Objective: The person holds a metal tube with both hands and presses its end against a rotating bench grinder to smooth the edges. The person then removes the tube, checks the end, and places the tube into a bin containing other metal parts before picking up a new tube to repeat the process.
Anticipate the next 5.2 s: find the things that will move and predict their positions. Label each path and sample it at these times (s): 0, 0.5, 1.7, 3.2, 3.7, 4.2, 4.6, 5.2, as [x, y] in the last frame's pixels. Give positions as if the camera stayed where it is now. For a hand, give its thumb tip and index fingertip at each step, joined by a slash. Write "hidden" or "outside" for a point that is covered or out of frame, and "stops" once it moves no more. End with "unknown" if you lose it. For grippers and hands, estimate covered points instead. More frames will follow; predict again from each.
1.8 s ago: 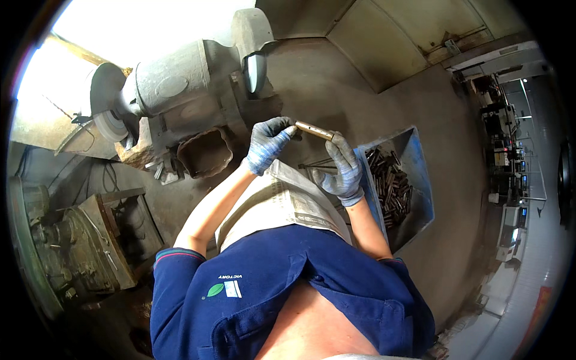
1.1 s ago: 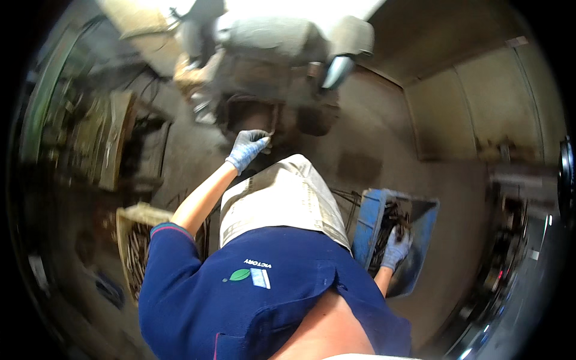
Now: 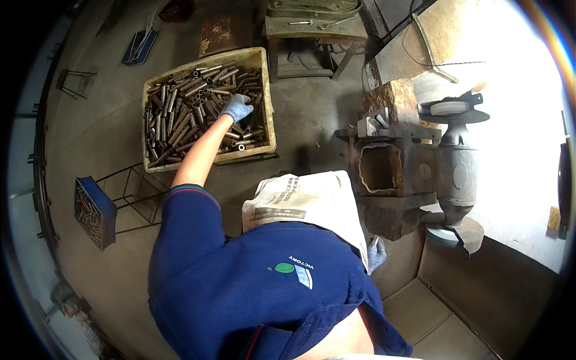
perforated metal tube: hidden hidden [405, 209] [417, 236] [417, 229] [416, 223] [418, 227] [418, 217]
left hand: [251, 107]/[249, 101] [253, 99]/[252, 100] [406, 199]/[397, 206] [417, 226]/[417, 227] [416, 219]/[416, 220] [416, 213]/[416, 215] [418, 217]/[417, 219] [416, 204]/[416, 205]
right hand: [374, 239]/[374, 237] [365, 251]/[366, 248] [396, 226]/[406, 221] [409, 249]/[413, 247] [412, 244]/[413, 240] [412, 238]/[412, 235] [414, 241]/[411, 237] [410, 233]/[415, 228]

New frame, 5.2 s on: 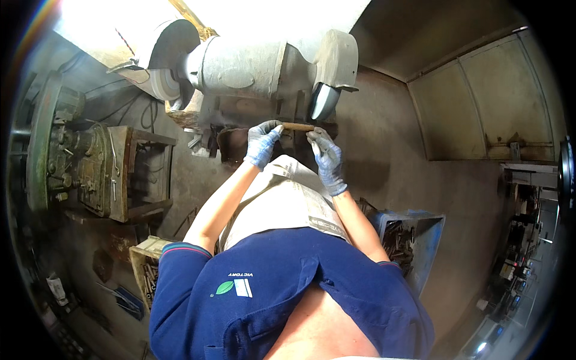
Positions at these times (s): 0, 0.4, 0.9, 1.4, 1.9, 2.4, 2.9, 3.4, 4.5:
perforated metal tube: [297, 127] [305, 140] [312, 138] [320, 130] [313, 124] [319, 125] [301, 120] [310, 137] [359, 206]
left hand: [281, 127]/[283, 126] [282, 138]/[285, 135] [293, 135]/[295, 133] [303, 126]/[305, 125] [301, 121]/[303, 121] [307, 120]/[309, 122] [291, 116]/[293, 118] [290, 132]/[294, 129] [340, 196]/[345, 192]
right hand: [313, 143]/[309, 135] [311, 176]/[321, 153] [320, 167]/[324, 150] [328, 149]/[330, 139] [325, 138]/[325, 133] [330, 137]/[330, 134] [315, 133]/[315, 127] [312, 171]/[322, 151] [349, 237]/[368, 222]

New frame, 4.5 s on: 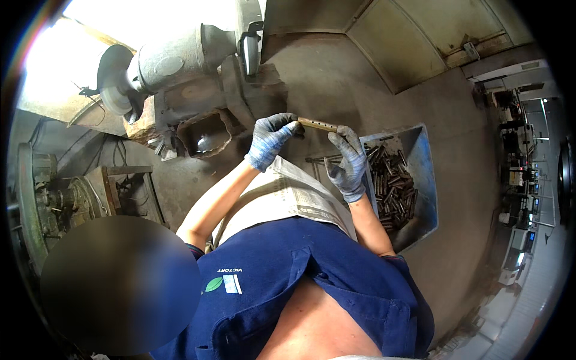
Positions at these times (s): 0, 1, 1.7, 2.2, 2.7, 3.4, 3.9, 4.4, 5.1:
perforated metal tube: hidden hidden hidden hidden [171, 187] [240, 130] [247, 108] [253, 93] [264, 81]
left hand: [296, 124]/[300, 120] [162, 213]/[164, 208] [176, 273]/[173, 270] [166, 275]/[163, 275] [163, 189]/[160, 172] [215, 126]/[218, 114] [231, 112]/[234, 110] [238, 96]/[241, 96] [252, 82]/[254, 82]
right hand: [321, 158]/[332, 135] [314, 135]/[310, 128] [285, 127]/[284, 124] [290, 135]/[288, 132] [205, 196]/[189, 183] [261, 135]/[254, 130] [268, 115]/[260, 112] [266, 105]/[265, 96] [279, 85]/[278, 83]

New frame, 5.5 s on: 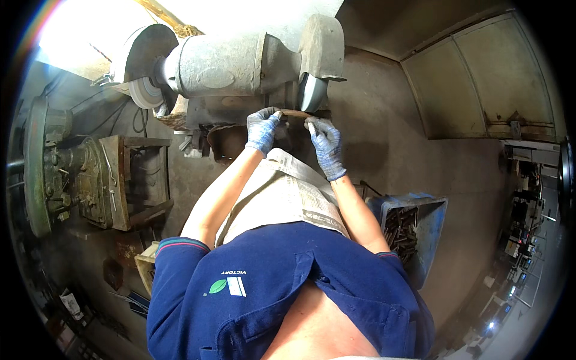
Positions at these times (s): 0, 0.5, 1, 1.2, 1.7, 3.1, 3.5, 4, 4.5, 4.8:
perforated metal tube: [295, 114] [307, 116] [290, 112] [298, 126] [304, 138] [309, 115] [295, 113] [300, 113] [290, 115] [295, 129]
left hand: [282, 112]/[285, 112] [293, 112]/[297, 113] [275, 111]/[278, 112] [276, 127]/[279, 123] [282, 128]/[282, 131] [295, 113]/[297, 112] [283, 111]/[285, 112] [287, 110]/[289, 111] [273, 116]/[276, 114] [273, 130]/[276, 126]
right hand: [309, 125]/[309, 122] [322, 125]/[320, 123] [308, 126]/[304, 122] [311, 147]/[311, 134] [311, 174]/[318, 149] [327, 125]/[322, 120] [314, 124]/[310, 119] [318, 123]/[312, 120] [306, 132]/[303, 123] [303, 160]/[310, 140]

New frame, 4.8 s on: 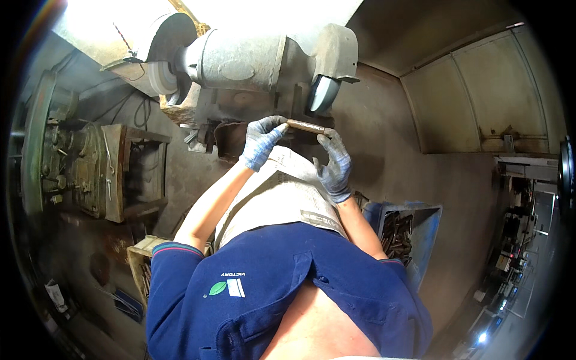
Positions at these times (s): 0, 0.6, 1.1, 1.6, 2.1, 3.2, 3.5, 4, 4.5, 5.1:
perforated metal tube: [306, 127] [333, 169] hidden hidden hidden hidden hidden hidden hidden hidden
perforated metal tube: hidden hidden hidden hidden hidden hidden hidden [212, 211] [256, 155] [280, 142]
left hand: [284, 127]/[287, 123] [307, 163]/[308, 162] [260, 154]/[261, 154] [219, 165]/[221, 166] [157, 275]/[157, 273] [183, 280]/[181, 279] [177, 280]/[176, 279] [190, 196]/[203, 192] [254, 140]/[259, 130] [267, 143]/[276, 140]
right hand: [312, 155]/[320, 136] [329, 197]/[345, 183] [387, 237]/[394, 239] [312, 195]/[314, 188] [285, 176]/[282, 173] [283, 172]/[280, 171] [285, 174]/[283, 172] [225, 204]/[213, 201] [256, 173]/[251, 158] [288, 162]/[290, 149]

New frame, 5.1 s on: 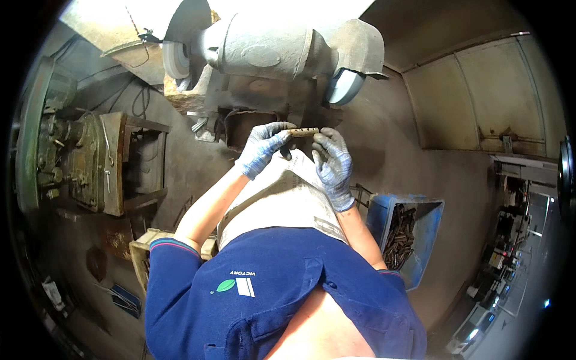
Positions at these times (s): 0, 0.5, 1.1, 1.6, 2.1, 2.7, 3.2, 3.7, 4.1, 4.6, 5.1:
perforated metal tube: [302, 131] [317, 135] [332, 115] [334, 110] [324, 108] [314, 103] [333, 121] [332, 115] [332, 109] [316, 102] [324, 123]
left hand: [290, 133]/[296, 129] [305, 131]/[311, 130] [315, 113]/[316, 111] [323, 107]/[325, 106] [312, 104]/[313, 104] [302, 98]/[304, 100] [310, 118]/[313, 116] [314, 113]/[315, 111] [321, 103]/[323, 103] [302, 97]/[304, 97] [307, 107]/[306, 114]
right hand: [310, 153]/[313, 139] [330, 150]/[329, 142] [343, 132]/[343, 124] [349, 123]/[346, 118] [341, 120]/[336, 116] [333, 113]/[326, 109] [342, 152]/[348, 133] [348, 136]/[345, 126] [356, 117]/[346, 116] [340, 112]/[329, 109] [332, 154]/[338, 132]

